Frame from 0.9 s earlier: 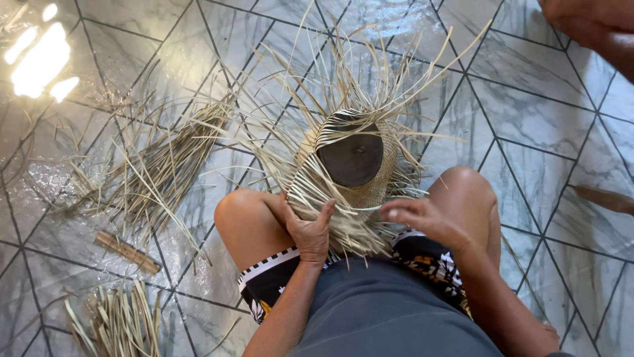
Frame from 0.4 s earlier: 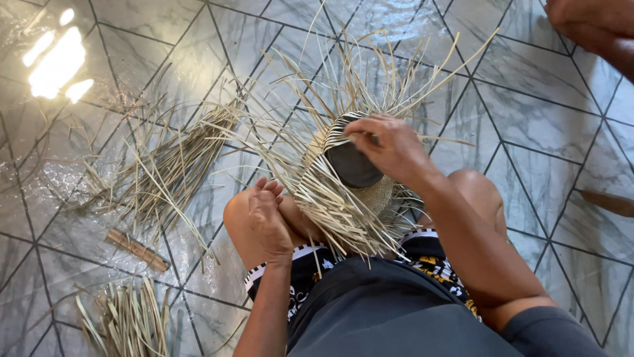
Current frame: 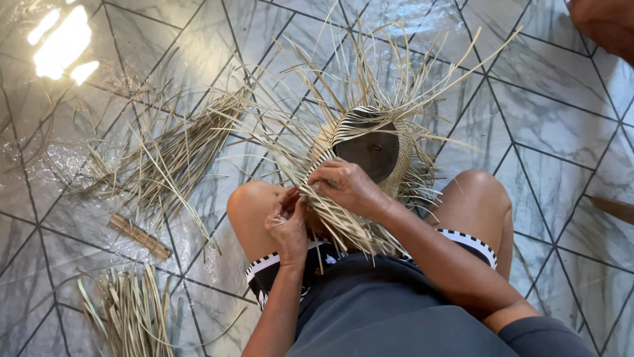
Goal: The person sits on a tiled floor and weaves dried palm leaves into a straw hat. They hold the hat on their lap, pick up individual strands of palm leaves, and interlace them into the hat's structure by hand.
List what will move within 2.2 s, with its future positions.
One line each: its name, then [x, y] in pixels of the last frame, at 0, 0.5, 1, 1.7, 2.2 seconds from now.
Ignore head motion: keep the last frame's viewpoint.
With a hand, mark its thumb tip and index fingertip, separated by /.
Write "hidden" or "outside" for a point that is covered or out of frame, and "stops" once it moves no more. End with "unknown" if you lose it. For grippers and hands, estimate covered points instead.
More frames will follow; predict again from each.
left hand: [309, 192]/[298, 187] [304, 194]/[296, 189] [295, 188]/[299, 191] [332, 177]/[301, 179] [323, 160]/[312, 164]
right hand: [317, 184]/[309, 182] [307, 194]/[296, 192] [322, 212]/[312, 208] [349, 137]/[343, 135] [324, 137]/[327, 138]

